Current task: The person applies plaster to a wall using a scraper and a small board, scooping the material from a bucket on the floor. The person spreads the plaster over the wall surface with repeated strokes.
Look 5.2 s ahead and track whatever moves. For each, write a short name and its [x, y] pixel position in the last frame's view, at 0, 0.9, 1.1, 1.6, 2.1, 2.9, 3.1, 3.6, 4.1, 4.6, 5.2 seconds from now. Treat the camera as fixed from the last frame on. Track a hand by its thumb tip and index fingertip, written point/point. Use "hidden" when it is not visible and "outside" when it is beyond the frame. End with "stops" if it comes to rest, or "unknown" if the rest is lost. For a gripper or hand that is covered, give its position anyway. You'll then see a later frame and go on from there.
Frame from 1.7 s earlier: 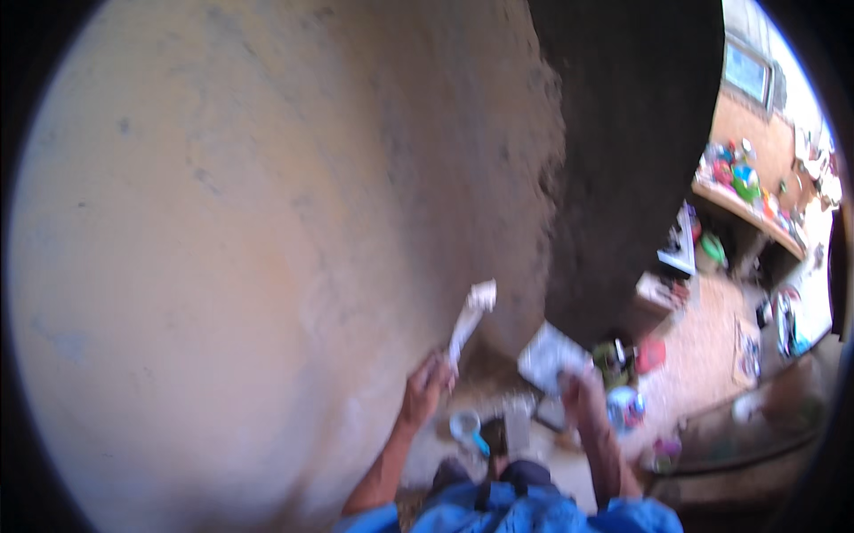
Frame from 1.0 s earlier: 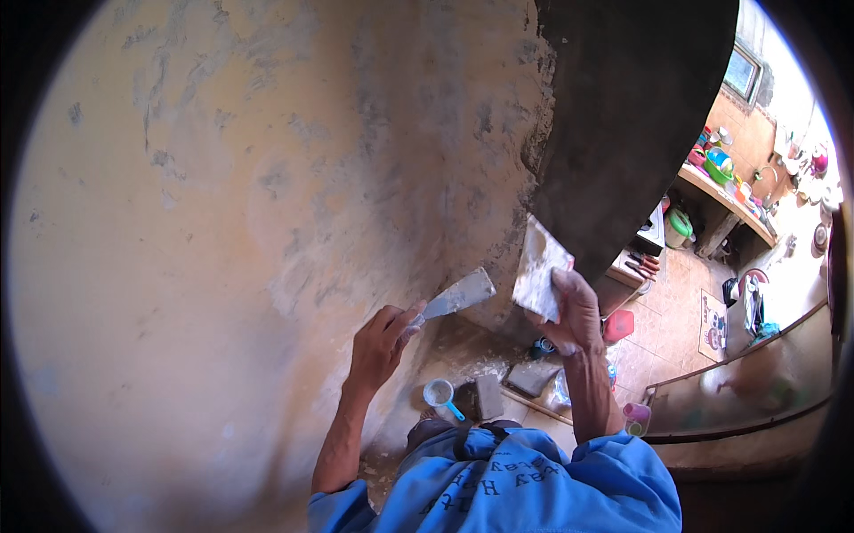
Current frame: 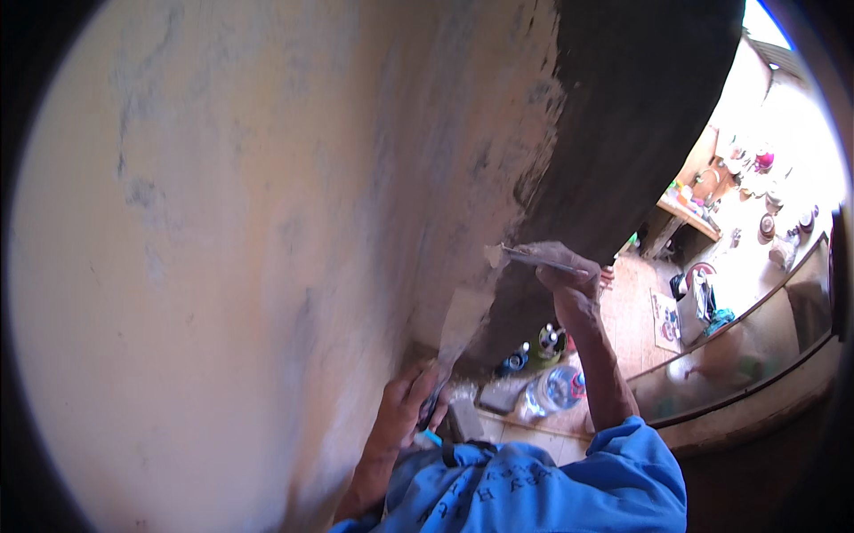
narrow putty knife with dark handle: [455, 336] [447, 306] [419, 305] [414, 362] [409, 353] [400, 359] [398, 354] [410, 341] [405, 344] [410, 346] [420, 345]
wide flat scraper with red grip: [540, 260] [494, 289] [501, 298] [577, 37] [534, 38] [545, 50] outside outside outside outside outside
left hand: [429, 376]/[440, 386] [433, 354]/[441, 352] [415, 346]/[423, 343] [407, 391]/[412, 389] [401, 381]/[407, 379] [393, 395]/[393, 383] [389, 386]/[390, 375] [399, 376]/[399, 367] [396, 376]/[399, 373] [398, 380]/[403, 376] [407, 376]/[410, 370]
right hand: [536, 271]/[529, 255] [504, 334]/[489, 307] [529, 310]/[511, 297] [582, 56]/[569, 35] [537, 56]/[526, 27] [547, 66]/[533, 46] outside [604, 12]/outside outside outside [586, 11]/outside

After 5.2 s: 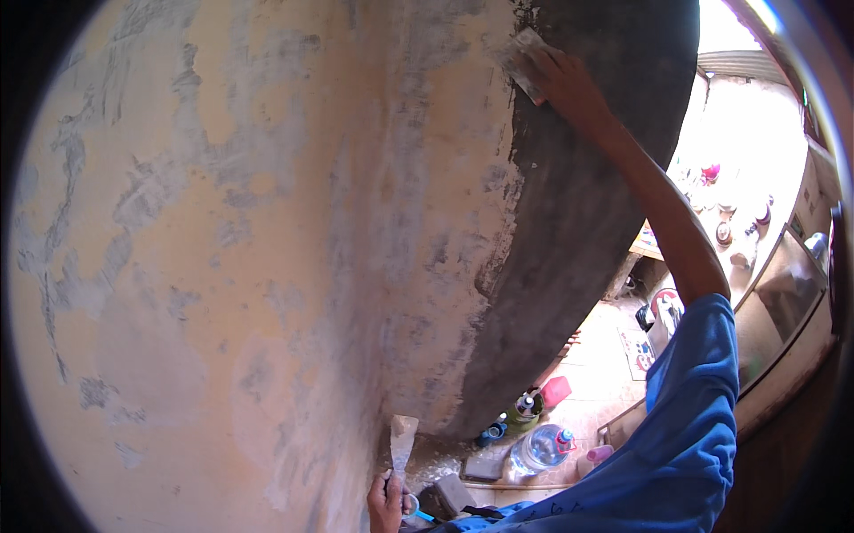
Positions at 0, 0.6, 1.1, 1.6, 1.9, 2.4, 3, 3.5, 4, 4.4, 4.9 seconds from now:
narrow putty knife with dark handle: [400, 449] [397, 455] [400, 457] [398, 394] [403, 394] [389, 424] [385, 455] [390, 456] stops
wide flat scraper with red grip: [528, 65] [509, 70] [494, 30] [480, 342] [448, 380] [524, 308] [517, 247] [523, 210] [518, 194] [535, 233] [515, 247]
left hand: [393, 480]/[395, 473] [394, 485]/[397, 482] [396, 489]/[397, 483] [394, 436]/[402, 432] [399, 438]/[405, 429] [385, 458]/[391, 457] [382, 484]/[386, 481] [387, 485]/[392, 484] [386, 485]/[392, 484] [388, 488]/[394, 488] [388, 491]/[395, 495]
right hand: [539, 91]/[517, 54] [502, 90]/[493, 63] [494, 43]/[500, 31] [502, 354]/[475, 342] [462, 401]/[436, 376] [531, 316]/[523, 314] [502, 272]/[507, 238] [514, 235]/[513, 201] [507, 229]/[512, 186] [522, 257]/[528, 222] [499, 266]/[503, 225]

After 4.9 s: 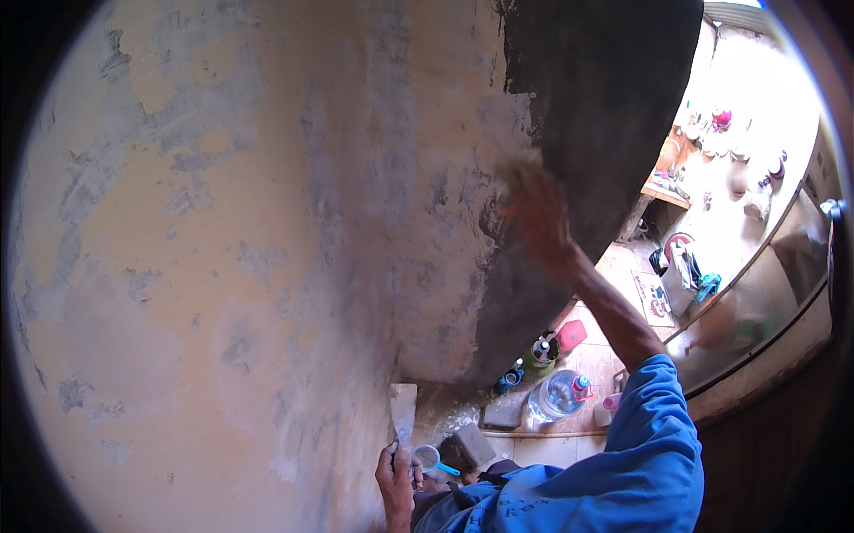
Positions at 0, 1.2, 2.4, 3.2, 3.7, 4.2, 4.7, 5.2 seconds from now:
narrow putty knife with dark handle: [403, 420] [413, 414] [411, 420] [410, 438] [417, 395] [415, 437] [417, 464] [404, 456]
wide flat scraper with red grip: [519, 184] [496, 176] [505, 170] [526, 212] [467, 376] [511, 258] [515, 280] [486, 280]
left hand: [401, 450]/[409, 453] [411, 446]/[416, 443] [406, 452]/[412, 449] [407, 468]/[412, 465] [412, 433]/[407, 418] [415, 452]/[410, 442] [414, 485]/[408, 476] [402, 475]/[396, 468]
right hand: [504, 205]/[504, 161] [495, 209]/[482, 166] [495, 192]/[493, 153] [508, 244]/[516, 212] [484, 378]/[474, 371] [505, 278]/[509, 250] [510, 293]/[508, 268] [478, 289]/[477, 263]

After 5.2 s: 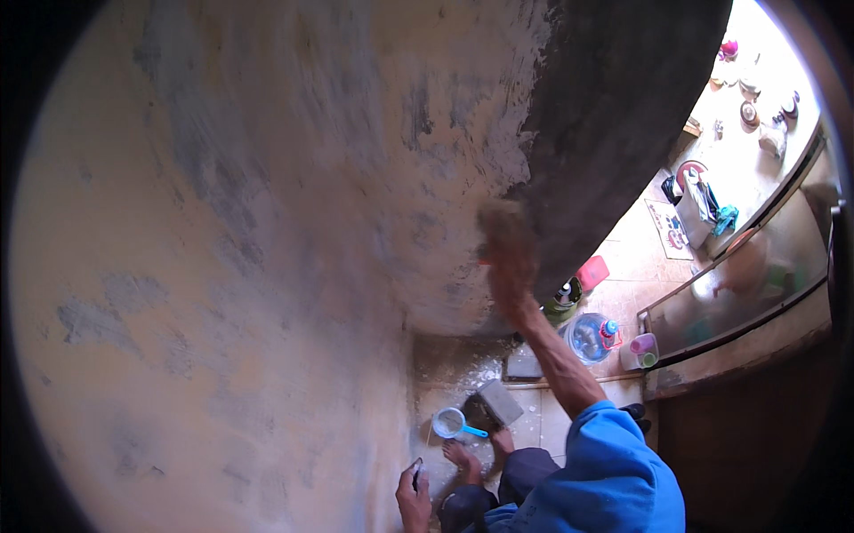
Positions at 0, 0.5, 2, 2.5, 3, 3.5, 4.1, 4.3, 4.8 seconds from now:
narrow putty knife with dark handle: [424, 449] [423, 446] [430, 455] [431, 424] [453, 445] [453, 438] [457, 433] [454, 431] [445, 424]
wide flat scraper with red grip: [500, 231] [522, 232] [544, 155] [501, 286] [525, 435] [483, 445] [475, 442] [475, 440] [487, 441]
left hand: [424, 472]/[416, 463] [419, 473]/[416, 462] [432, 470]/[426, 462] [434, 455]/[431, 452] [453, 451]/[452, 455] [449, 438]/[453, 440] [454, 435]/[453, 437] [453, 433]/[453, 436] [446, 433]/[447, 435]
right hand: [491, 242]/[486, 210] [509, 259]/[503, 222] [543, 199]/[528, 156] [510, 289]/[502, 271] [530, 434]/[524, 436] [485, 443]/[483, 438] [477, 443]/[481, 436] [474, 441]/[476, 436] [489, 441]/[487, 443]

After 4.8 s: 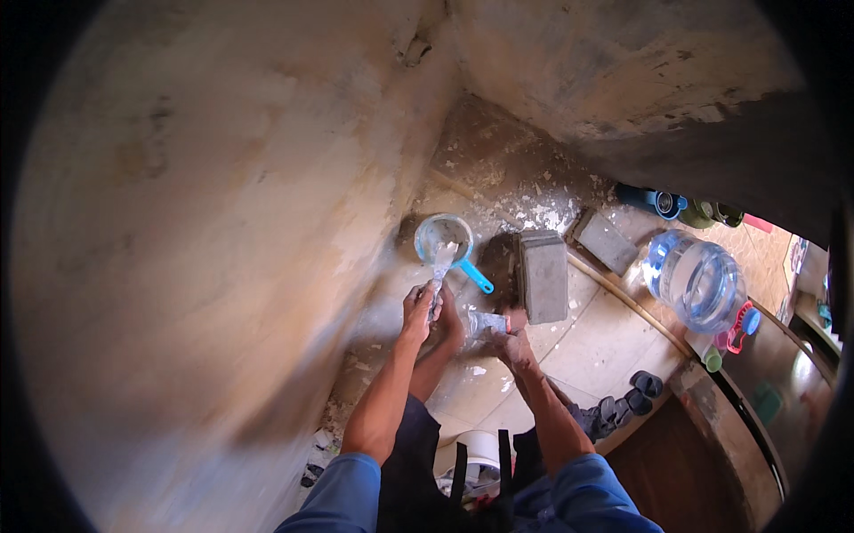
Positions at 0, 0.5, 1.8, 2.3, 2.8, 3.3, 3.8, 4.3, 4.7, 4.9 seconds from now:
narrow putty knife with dark handle: [440, 268] [455, 385] hidden hidden hidden hidden hidden hidden hidden hidden
wide flat scraper with red grip: [488, 326] [555, 349] hidden hidden hidden hidden hidden hidden hidden hidden
left hand: [434, 285]/[435, 287] [414, 421]/[411, 402] unknown
right hand: [492, 330]/[488, 329] [567, 372]/[556, 352] unknown

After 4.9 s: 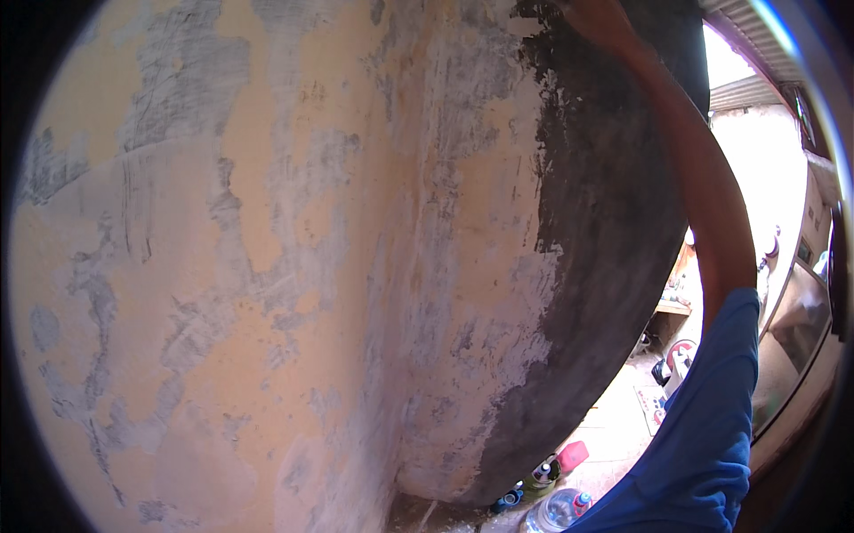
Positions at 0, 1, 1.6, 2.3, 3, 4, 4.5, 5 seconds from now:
narrow putty knife with dark handle: hidden [430, 520] [424, 519] [417, 526] [424, 524] [420, 532] outside outside
wide flat scraper with red grip: [563, 7] [548, 29] [593, 55] [538, 51] [572, 54] [537, 57] [592, 83] [578, 39]
right hand: outside [570, 28]/[540, 26] [627, 71]/[593, 40] [539, 50]/[515, 39] [585, 61]/[560, 48] [549, 69]/[527, 61] [615, 95]/[591, 79] [601, 54]/[580, 37]

